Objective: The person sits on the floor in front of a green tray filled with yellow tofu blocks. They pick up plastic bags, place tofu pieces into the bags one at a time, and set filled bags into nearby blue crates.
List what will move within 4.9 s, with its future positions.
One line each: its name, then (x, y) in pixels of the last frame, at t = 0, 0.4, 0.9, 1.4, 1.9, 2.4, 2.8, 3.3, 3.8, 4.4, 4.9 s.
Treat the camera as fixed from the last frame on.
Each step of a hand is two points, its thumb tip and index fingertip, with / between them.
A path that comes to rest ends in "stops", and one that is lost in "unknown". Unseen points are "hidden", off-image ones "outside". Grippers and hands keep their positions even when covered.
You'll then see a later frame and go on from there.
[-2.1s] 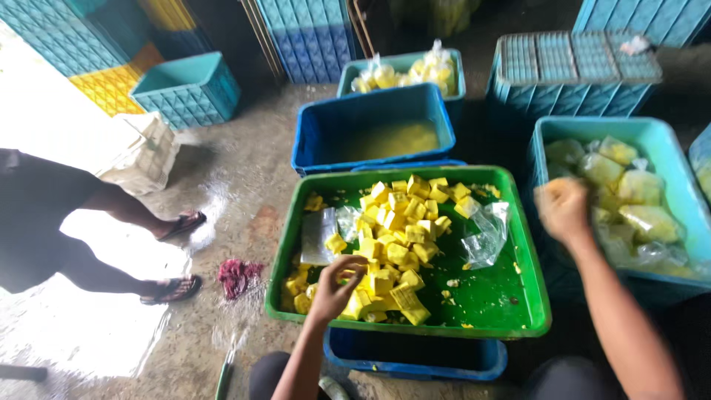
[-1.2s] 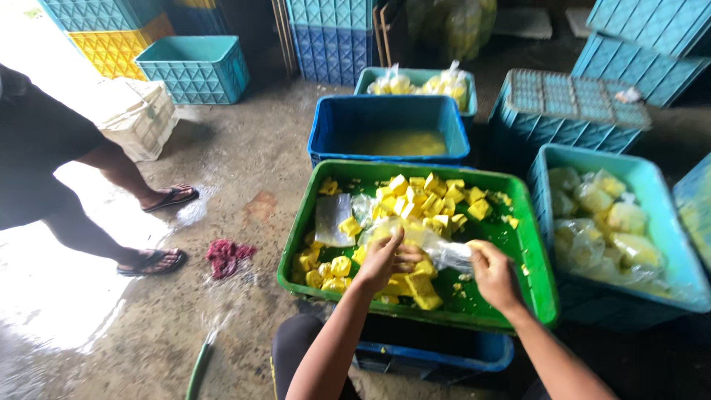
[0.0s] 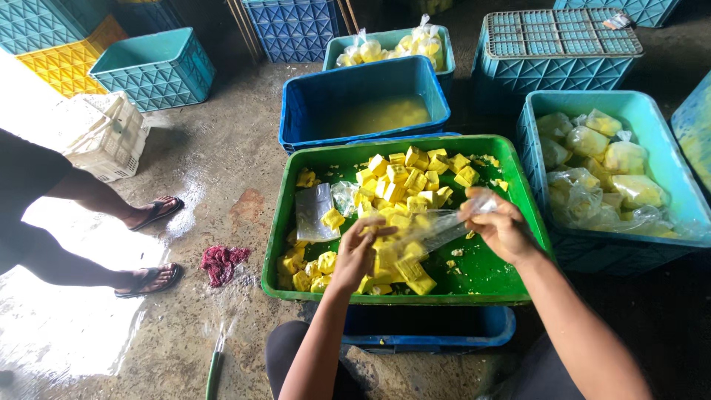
clear plastic bag: (428, 230) (422, 218) (412, 221) (404, 234) (419, 250) (444, 254) (426, 244) (419, 237) (349, 206) (282, 186) (284, 184)
left hand: (376, 227)/(385, 223) (365, 219)/(373, 218) (370, 221)/(353, 209) (380, 229)/(371, 223) (403, 257)/(404, 235) (412, 265)/(409, 243) (398, 236)/(390, 223) (383, 238)/(376, 224) (330, 226)/(328, 216) (289, 209)/(293, 203) (293, 208)/(295, 205)
right hand: (476, 216)/(467, 192) (472, 222)/(472, 198) (467, 222)/(469, 216) (441, 254)/(438, 249) (434, 253)/(435, 241) (448, 235)/(450, 219) (449, 245)/(445, 224) (447, 227)/(446, 207) (421, 248)/(415, 237) (386, 257)/(379, 228) (395, 268)/(384, 243)

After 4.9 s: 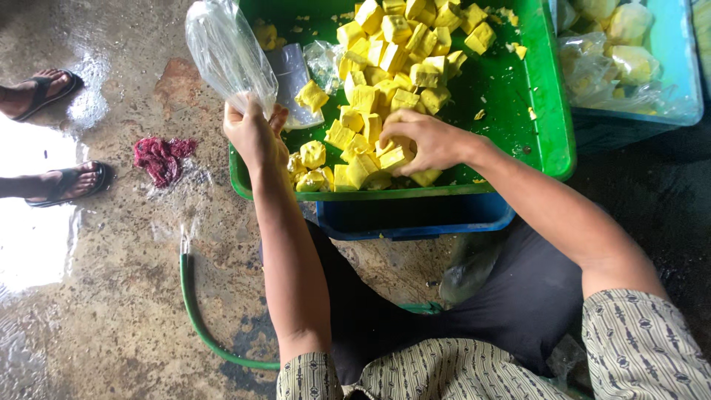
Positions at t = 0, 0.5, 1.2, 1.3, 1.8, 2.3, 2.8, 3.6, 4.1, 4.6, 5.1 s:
clear plastic bag: (231, 56) (247, 45) (463, 130) (481, 143) (474, 142) (494, 143) (492, 157) (465, 161) (469, 154) (484, 149) (459, 158)
yellow tofu pieces: (394, 154) (483, 125) (489, 151) (495, 134) (487, 141) (485, 149) (476, 160) hidden hidden hidden hidden
yellow tofu pieces: hidden hidden hidden hidden hidden hidden hidden (495, 137) (470, 148) (475, 149) hidden
yellow tofu block: hidden hidden (485, 45) (485, 45) (485, 45) (485, 45) (485, 45) (485, 45) (485, 45) (479, 37) (484, 142)
left hand: (252, 95)/(254, 90) (262, 90)/(260, 84) (430, 146)/(427, 129) (454, 154)/(451, 136) (461, 147)/(452, 152) (474, 143)/(473, 132) (480, 165)/(479, 143) (454, 145)/(451, 134) (471, 153)/(467, 140) (480, 150)/(466, 145) (460, 139)/(454, 124)
right hand: (398, 174)/(384, 143) (465, 143)/(485, 110) (490, 162)/(473, 131) (495, 150)/(489, 126) (474, 147)/(475, 139) (477, 167)/(479, 155) (474, 102)/(476, 87) (506, 136)/(495, 129) (489, 153)/(468, 145) (473, 38)/(489, 20) (493, 141)/(485, 133)

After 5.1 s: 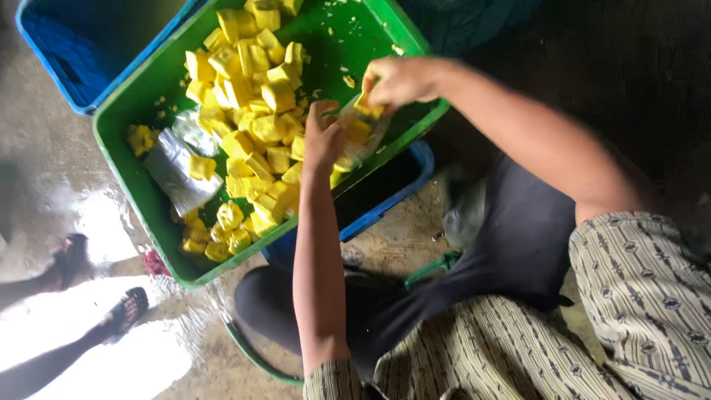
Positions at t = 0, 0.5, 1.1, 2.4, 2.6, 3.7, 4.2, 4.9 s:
clear plastic bag: (361, 131) (359, 123) (275, 121) (167, 220) (173, 212) (322, 151) (324, 140) (334, 132)
yellow tofu pieces: hidden hidden hidden (288, 150) (346, 81) (316, 134) (324, 147) (330, 134)
left hand: (348, 115)/(336, 102) (361, 110)/(342, 81) (280, 101)/(309, 94) (153, 220)/(156, 194) (162, 199)/(174, 178) (302, 140)/(304, 131) (308, 148)/(292, 130) (335, 155)/(314, 119)
right hand: (367, 105)/(361, 97) (365, 97)/(367, 89) (232, 46)/(214, 39) (283, 161)/(281, 132) (334, 102)/(327, 68) (317, 144)/(312, 135) (336, 162)/(325, 137) (267, 85)/(254, 58)

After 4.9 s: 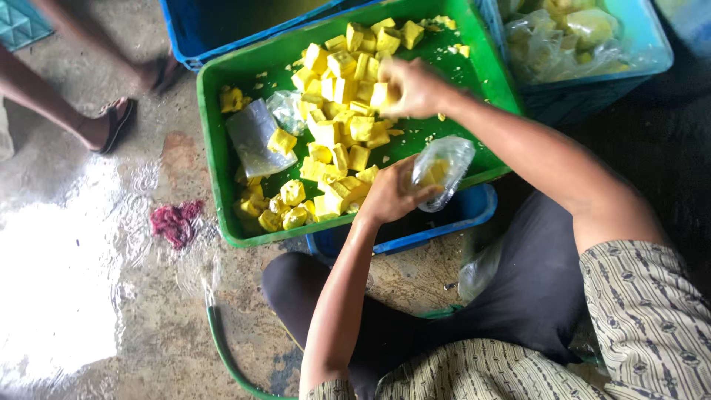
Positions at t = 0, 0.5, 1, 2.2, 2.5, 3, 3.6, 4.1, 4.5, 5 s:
clear plastic bag: (441, 171) (444, 174) (443, 156) (441, 176) (449, 174) (453, 171) (450, 175) (441, 178) (430, 170) (431, 168)
yellow tofu pieces: hidden (385, 105) (403, 95) (443, 170) (450, 169) hidden hidden hidden hidden hidden
yellow tofu pieces: hidden hidden hidden (403, 89) (403, 89) (398, 82) (401, 82) (448, 96) (427, 178) (440, 167)
left hand: (437, 191)/(424, 154) (439, 185)/(420, 173) (437, 166)/(418, 157) (436, 181)/(432, 162) (451, 174)/(437, 164) (446, 168)/(427, 152) (427, 181)/(420, 158) (410, 186)/(412, 172) (412, 173)/(409, 164) (415, 179)/(413, 156)
right hand: (385, 111)/(382, 86) (373, 121)/(374, 88) (395, 119)/(396, 91) (458, 171)/(449, 148) (462, 156)/(459, 154) (388, 94)/(399, 73) (391, 89)/(392, 56) (441, 101)/(436, 84) (421, 188)/(414, 169) (430, 179)/(449, 158)

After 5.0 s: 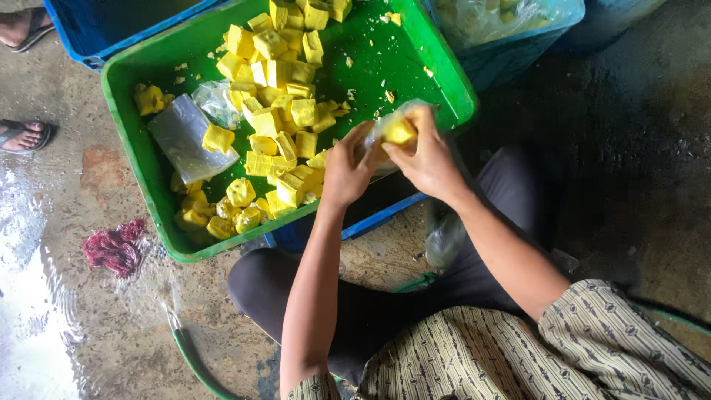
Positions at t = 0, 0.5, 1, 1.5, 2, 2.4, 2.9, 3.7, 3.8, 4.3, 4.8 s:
clear plastic bag: (391, 136) (410, 142) (399, 133) outside outside hidden hidden hidden hidden hidden hidden
clear plastic bag: hidden hidden hidden (200, 117) (200, 117) (200, 117) (188, 100) (315, 102) (332, 100) (343, 69) (341, 75)
yellow tofu pieces: (400, 132) (410, 148) hidden hidden hidden hidden hidden hidden hidden hidden hidden
left hand: (376, 150)/(369, 125) (400, 151)/(387, 132) (374, 113)/(372, 101) (195, 173)/(184, 166) (195, 178)/(184, 173) (202, 137)/(191, 134) (175, 103)/(172, 101) (307, 107)/(305, 88) (317, 110)/(322, 88) (264, 95)/(255, 74) (357, 122)/(344, 116)
right hand: (392, 147)/(408, 121) (432, 125)/(443, 103) (407, 152)/(393, 83) outside outside (408, 3)/outside (361, 121)/(356, 115) (332, 107)/(325, 65) (335, 91)/(330, 66) (405, 21)/(402, 28) (375, 97)/(377, 71)

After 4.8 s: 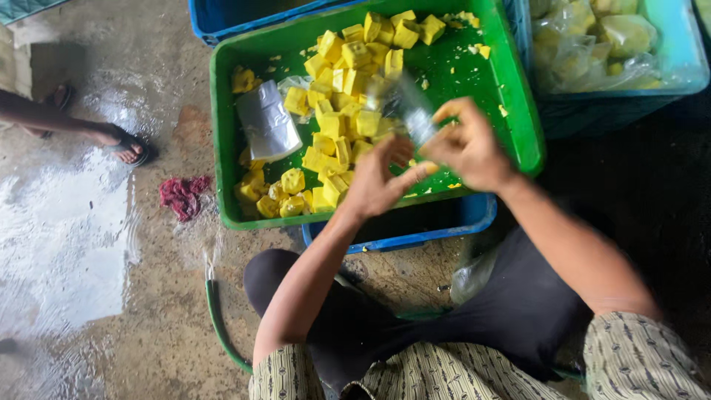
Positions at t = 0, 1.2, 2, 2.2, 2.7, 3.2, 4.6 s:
clear plastic bag: (409, 111) (398, 158) (422, 127) (410, 142) (355, 123) (249, 83) (246, 84)
yellow tofu pieces: hidden hidden hidden hidden hidden (386, 127) (416, 124)
left hand: (411, 163)/(400, 154) (376, 136)/(359, 103) (390, 146)/(386, 110) (370, 137)/(361, 117) (325, 138)/(314, 125) (271, 125)/(261, 108) (253, 127)/(247, 120)
right hand: (437, 141)/(448, 116) (413, 168)/(398, 123) (446, 112)/(438, 76) (438, 139)/(419, 97) (361, 134)/(341, 118) (376, 141)/(384, 118) (416, 121)/(408, 99)

